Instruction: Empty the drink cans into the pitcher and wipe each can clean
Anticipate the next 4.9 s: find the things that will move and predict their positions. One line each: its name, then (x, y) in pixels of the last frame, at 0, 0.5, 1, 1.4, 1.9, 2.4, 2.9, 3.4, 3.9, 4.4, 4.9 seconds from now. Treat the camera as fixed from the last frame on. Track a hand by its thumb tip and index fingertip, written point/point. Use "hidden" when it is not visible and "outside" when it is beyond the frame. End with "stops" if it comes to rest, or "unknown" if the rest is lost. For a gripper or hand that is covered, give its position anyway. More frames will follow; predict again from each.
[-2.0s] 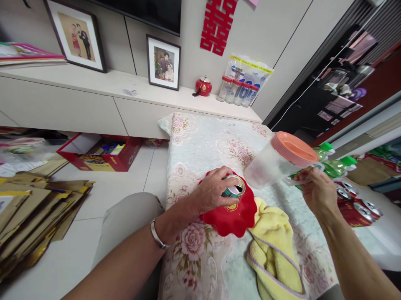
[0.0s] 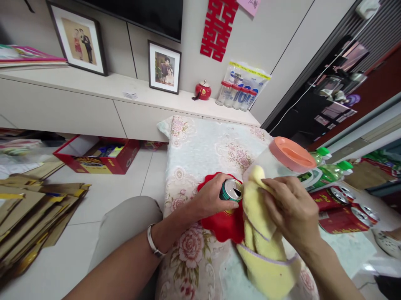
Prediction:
green drink can: (229, 193) (226, 191) (230, 194) (229, 195) (228, 195) (227, 193) (232, 194) (239, 200) (243, 207) (250, 209) (260, 216)
yellow towel: (263, 233) (257, 239) (263, 235) (259, 239) (257, 246) (263, 250) (264, 257) (274, 263) (279, 262) (286, 267) (300, 269)
left hand: (237, 206)/(236, 183) (234, 205)/(236, 185) (239, 209)/(236, 185) (233, 209)/(237, 186) (234, 210)/(236, 187) (235, 209)/(237, 187) (239, 208)/(239, 186) (250, 208)/(241, 190) (252, 215)/(245, 187) (267, 225)/(244, 187) (278, 233)/(251, 190)
right hand: (266, 191)/(258, 184) (245, 189)/(241, 194) (253, 186)/(252, 190) (251, 190)/(248, 189) (241, 201)/(237, 201) (246, 203)/(240, 201) (248, 205)/(245, 203) (260, 207)/(257, 198) (268, 204)/(256, 195) (274, 210)/(262, 197) (284, 224)/(281, 202)

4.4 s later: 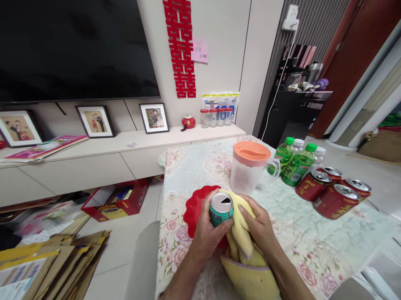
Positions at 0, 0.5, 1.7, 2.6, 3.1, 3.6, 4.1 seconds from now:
green drink can: (221, 210) (226, 213) (225, 210) (223, 205) (223, 203) (223, 203) (232, 217)
yellow towel: (244, 250) (244, 245) (242, 244) (242, 249) (244, 250) (242, 249) (251, 244)
right hand: (238, 205)/(233, 197) (244, 214)/(241, 196) (244, 218)/(245, 203) (238, 203)/(229, 203) (242, 212)/(228, 204) (237, 206)/(231, 200) (250, 217)/(246, 197)

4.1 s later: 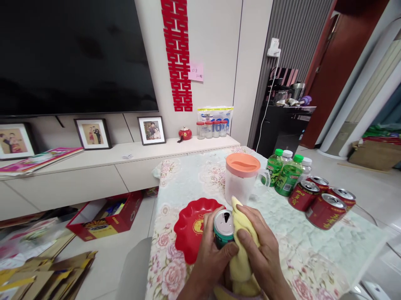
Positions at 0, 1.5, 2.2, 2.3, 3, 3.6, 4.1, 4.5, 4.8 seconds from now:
green drink can: (224, 229) (219, 227) (215, 223) (216, 223) (215, 221) (220, 228) (225, 235) (227, 237) (228, 238)
yellow towel: (241, 257) (236, 259) (230, 254) (228, 254) (232, 258) (235, 257) (241, 263) (243, 269) (248, 269)
left hand: (234, 240)/(221, 212) (221, 231)/(212, 209) (218, 227)/(210, 209) (216, 227)/(211, 210) (213, 225)/(206, 208) (226, 236)/(214, 210) (233, 245)/(227, 213) (240, 251)/(227, 215) (239, 255)/(229, 216)
right hand: (241, 228)/(236, 208) (234, 218)/(226, 210) (231, 236)/(227, 214) (230, 235)/(228, 211) (230, 218)/(222, 210) (234, 231)/(229, 211) (239, 233)/(230, 223) (238, 237)/(228, 234) (245, 241)/(236, 245)

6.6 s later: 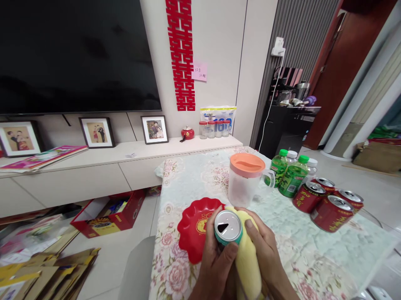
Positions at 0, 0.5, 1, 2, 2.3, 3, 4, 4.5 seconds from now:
green drink can: (227, 231) (222, 224) (216, 217) (229, 230) (226, 231) (216, 222) (213, 223) (217, 222)
yellow towel: (247, 260) (237, 259) (237, 259) (248, 259) (247, 259) (237, 261) (237, 263) (241, 263)
right hand: (245, 219)/(235, 211) (236, 219)/(223, 210) (232, 233)/(224, 218) (244, 236)/(242, 210) (244, 229)/(233, 211) (238, 238)/(233, 217) (237, 222)/(220, 217) (236, 227)/(227, 223)

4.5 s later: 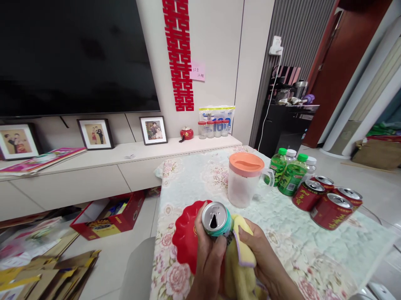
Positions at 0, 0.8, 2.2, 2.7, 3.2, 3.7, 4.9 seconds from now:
green drink can: (216, 222) (229, 231) (225, 226) (222, 223) (224, 227) (223, 229) (219, 225)
left hand: (219, 228)/(205, 208) (241, 241)/(221, 211) (226, 236)/(215, 212) (225, 232)/(212, 207) (234, 240)/(219, 214) (232, 238)/(214, 212) (228, 234)/(212, 212)
right hand: (235, 227)/(227, 222) (248, 237)/(246, 213) (244, 235)/(237, 213) (241, 237)/(229, 220) (244, 238)/(237, 217) (238, 224)/(230, 217) (239, 233)/(232, 216)

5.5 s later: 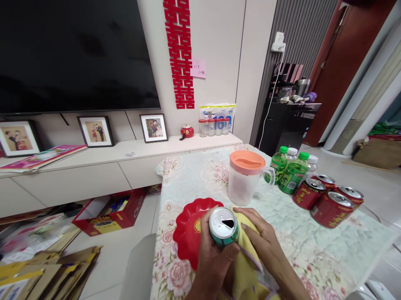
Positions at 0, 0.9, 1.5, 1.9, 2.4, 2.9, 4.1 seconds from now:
yellow towel: (247, 265) (240, 269) (247, 263) (245, 256) (248, 267) (249, 262) (247, 259)
red scalloped plate: (199, 232) (188, 238) stops
left hand: (235, 243)/(217, 211) (232, 243)/(216, 209) (228, 234)/(203, 208) (231, 232)/(210, 206) (240, 245)/(221, 213) (238, 241)/(219, 210) (231, 238)/(223, 218)
right hand: (241, 223)/(232, 211) (232, 225)/(226, 219) (242, 228)/(238, 222) (252, 241)/(241, 213) (240, 216)/(233, 213) (250, 234)/(240, 217) (248, 230)/(239, 213)

